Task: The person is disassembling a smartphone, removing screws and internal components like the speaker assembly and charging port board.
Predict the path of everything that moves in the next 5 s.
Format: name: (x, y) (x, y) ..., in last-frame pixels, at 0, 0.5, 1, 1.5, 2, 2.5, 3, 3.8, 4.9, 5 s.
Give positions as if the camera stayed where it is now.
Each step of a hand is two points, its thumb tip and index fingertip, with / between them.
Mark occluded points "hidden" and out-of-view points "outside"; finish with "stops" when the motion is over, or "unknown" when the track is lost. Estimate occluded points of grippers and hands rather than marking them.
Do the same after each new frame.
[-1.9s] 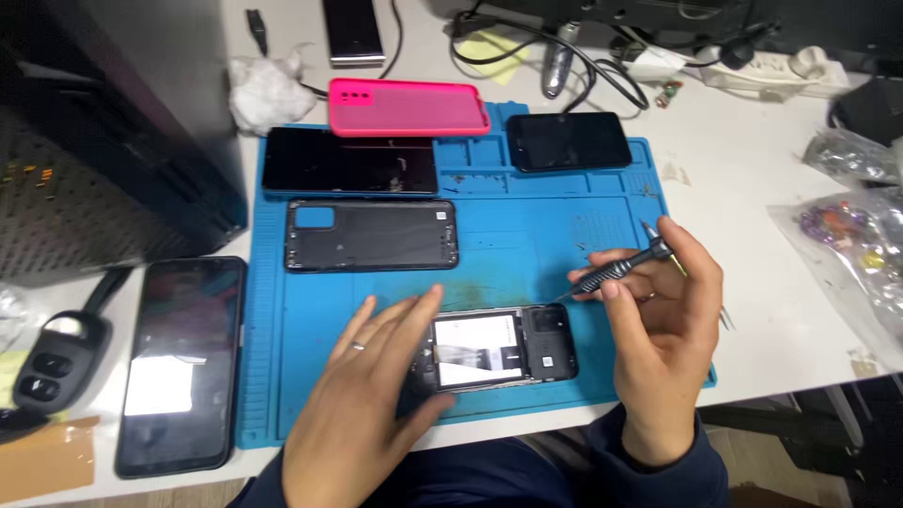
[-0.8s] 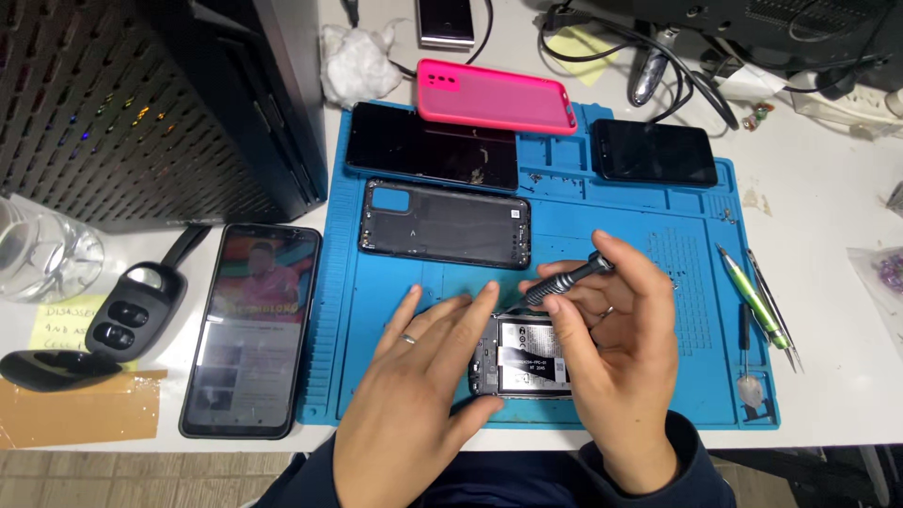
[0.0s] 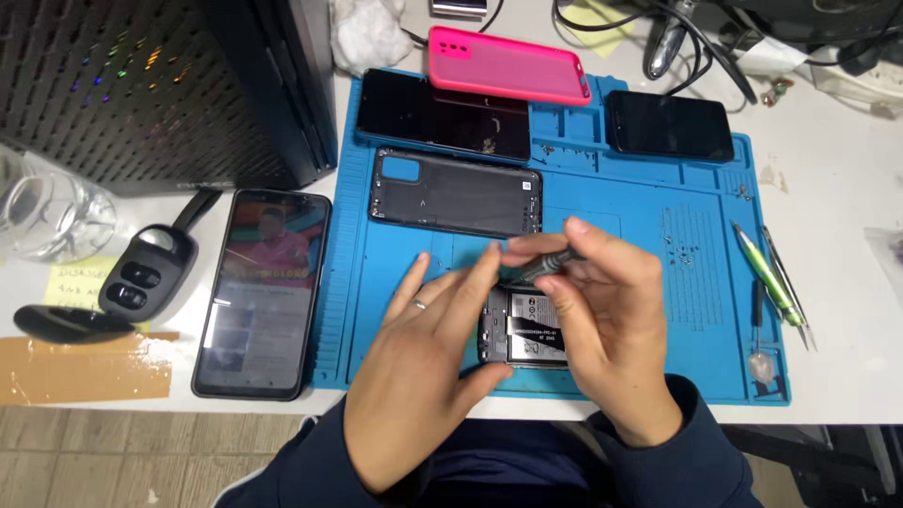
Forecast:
dark precision screwdriver: (543, 265) (551, 248) (543, 247) (546, 242) (557, 252) (556, 300) (553, 299) (536, 296) (528, 306) (528, 308)
right hand: (548, 280)/(575, 229) (544, 267)/(575, 204) (551, 263)/(560, 197) (524, 272)/(565, 185) (542, 276)/(582, 199) (536, 327)/(590, 251) (535, 328)/(587, 253) (520, 322)/(554, 255) (540, 320)/(540, 272) (545, 320)/(545, 270)

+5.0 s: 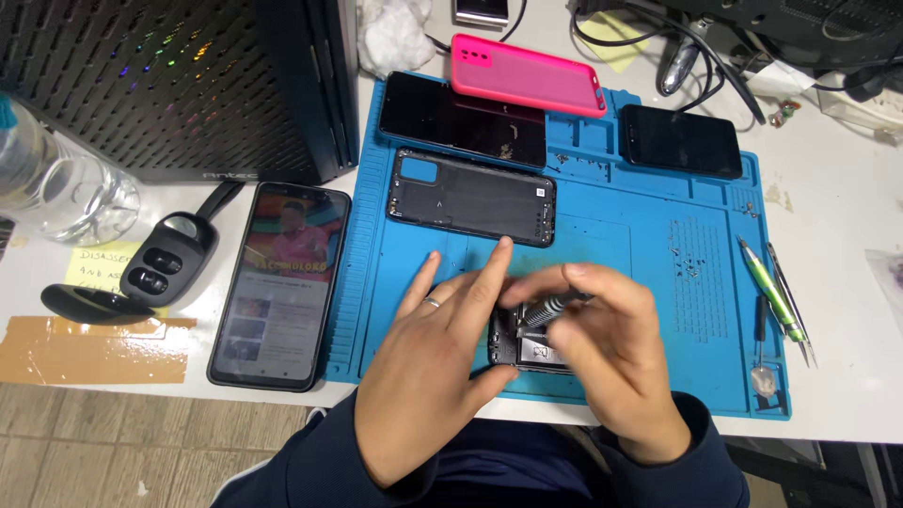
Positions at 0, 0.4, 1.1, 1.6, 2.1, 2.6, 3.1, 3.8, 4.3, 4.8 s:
dark precision screwdriver: (546, 309) (544, 312) (542, 310) (548, 308) (534, 314) (530, 316) (534, 309) (529, 316) (538, 310) (541, 305)
left hand: (518, 377)/(505, 243) (518, 381)/(505, 242) (519, 378)/(506, 242) (517, 378)/(504, 244) (518, 380)/(503, 245) (516, 381)/(501, 242) (507, 388)/(497, 246) stops
right hand: (561, 321)/(565, 272) (551, 329)/(560, 277) (545, 328)/(558, 275) (540, 327)/(576, 270) (543, 329)/(559, 268) (539, 333)/(542, 281) (527, 332)/(558, 270) (527, 336)/(550, 280) (547, 323)/(559, 267) (554, 316)/(566, 260)

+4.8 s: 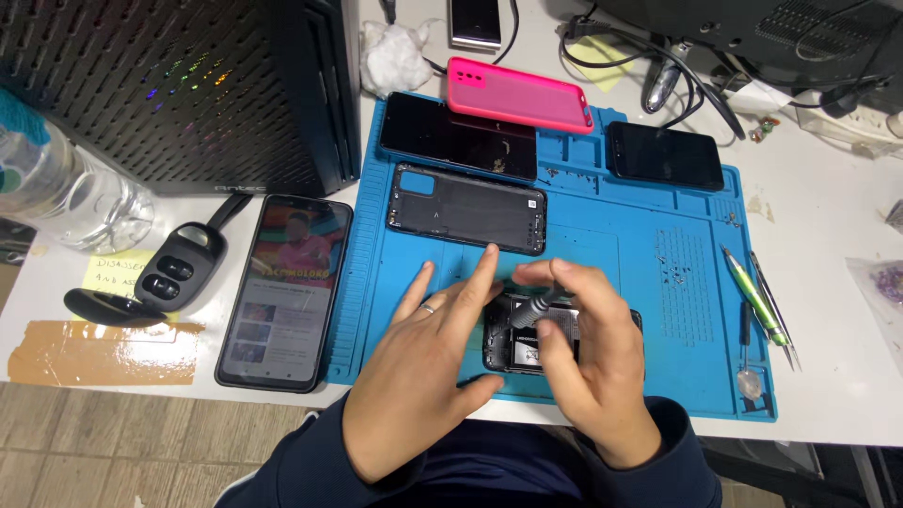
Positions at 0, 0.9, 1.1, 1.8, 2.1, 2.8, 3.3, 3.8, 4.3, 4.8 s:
dark precision screwdriver: (533, 306) (531, 303) (531, 308) (526, 317) (521, 323) (537, 338) (522, 356) (519, 346) (525, 347) (527, 341)
right hand: (546, 317)/(556, 264) (517, 329)/(555, 263) (528, 331)/(555, 264) (514, 338)/(543, 285) (516, 354)/(532, 291) (533, 361)/(571, 302) (543, 361)/(545, 320) (512, 380)/(539, 314) (539, 352)/(536, 318) (537, 355)/(551, 301)

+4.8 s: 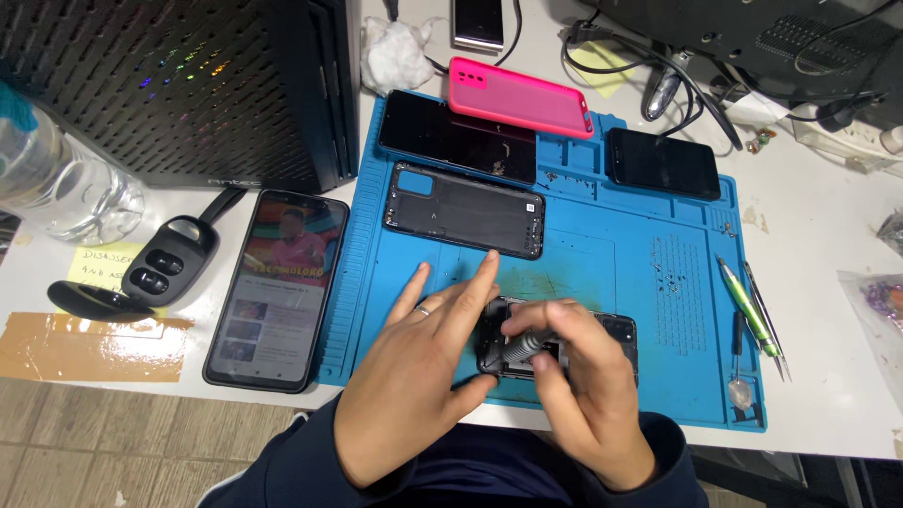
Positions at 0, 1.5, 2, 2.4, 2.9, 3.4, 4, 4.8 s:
dark precision screwdriver: (525, 346) (548, 357) (549, 360) (552, 352) (550, 351) (553, 352) (551, 355) (580, 412)
right hand: (535, 360)/(551, 306) (537, 385)/(575, 333) (570, 368)/(577, 332) (546, 375)/(580, 328) (544, 375)/(587, 328) (550, 374)/(591, 322) (571, 363)/(590, 318) (573, 418)/(680, 418)

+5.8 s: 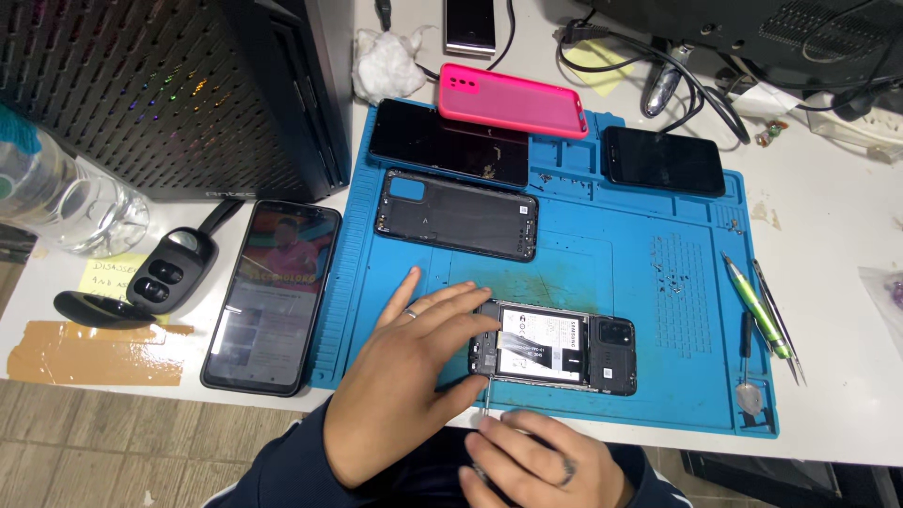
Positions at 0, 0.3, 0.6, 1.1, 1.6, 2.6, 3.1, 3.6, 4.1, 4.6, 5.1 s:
dark precision screwdriver: (484, 426) (477, 428) (484, 428) (527, 451) (530, 451) (587, 441) (571, 400) (552, 420) (547, 428) (490, 426) (484, 414)
left hand: (483, 379)/(496, 332) (483, 379)/(499, 333) (481, 384)/(502, 307) (471, 382)/(498, 286) (485, 386)/(501, 354) (435, 294)/(446, 271) (477, 376)/(506, 322) (473, 376)/(505, 318) (469, 376)/(501, 305) (470, 376)/(498, 300) (475, 379)/(497, 295)
right hand: (468, 475)/(465, 468) (463, 475)/(453, 462) (469, 483)/(455, 476) (514, 466)/(525, 458) (516, 469)/(531, 458) (555, 453)/(570, 412) (557, 416)/(636, 381) (525, 433)/(572, 406) (527, 432)/(568, 423) (480, 478)/(473, 445) (469, 467)/(465, 450)

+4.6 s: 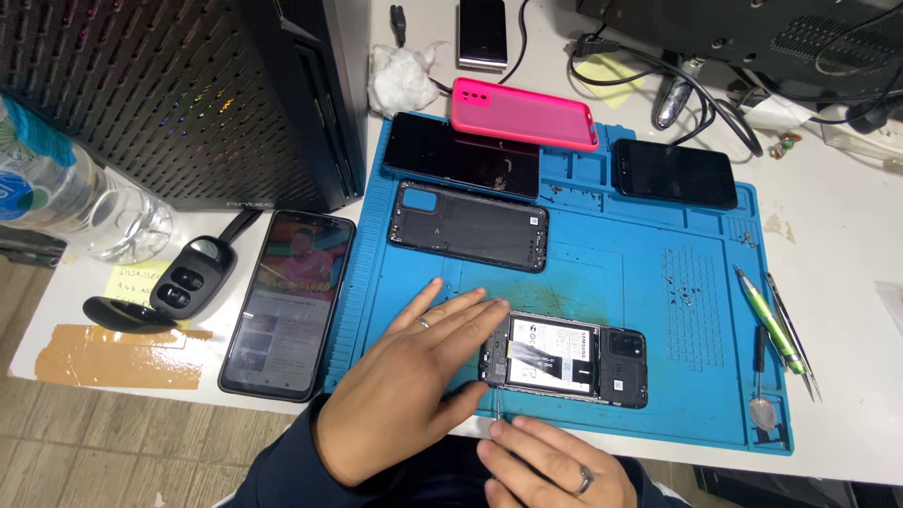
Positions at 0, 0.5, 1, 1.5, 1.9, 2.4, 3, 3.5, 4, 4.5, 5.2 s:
dark precision screwdriver: (498, 435) (492, 422) (494, 417) (497, 414) (504, 458) (622, 394) (556, 331) (551, 333) (552, 328) (542, 336) (541, 319)
left hand: (479, 384)/(507, 309) (484, 387)/(506, 304) (488, 389)/(509, 299) (493, 392)/(512, 298) (500, 387)/(512, 298) (508, 392)/(512, 305) unknown
right hand: (488, 486)/(481, 453) (477, 475)/(473, 458) (477, 478)/(466, 456) (489, 480)/(476, 447) (494, 478)/(485, 445) (607, 407)/(657, 388) (550, 351)/(594, 288) (549, 351)/(587, 286) (551, 348)/(588, 283) (556, 352)/(566, 291) (529, 337)/(556, 273)

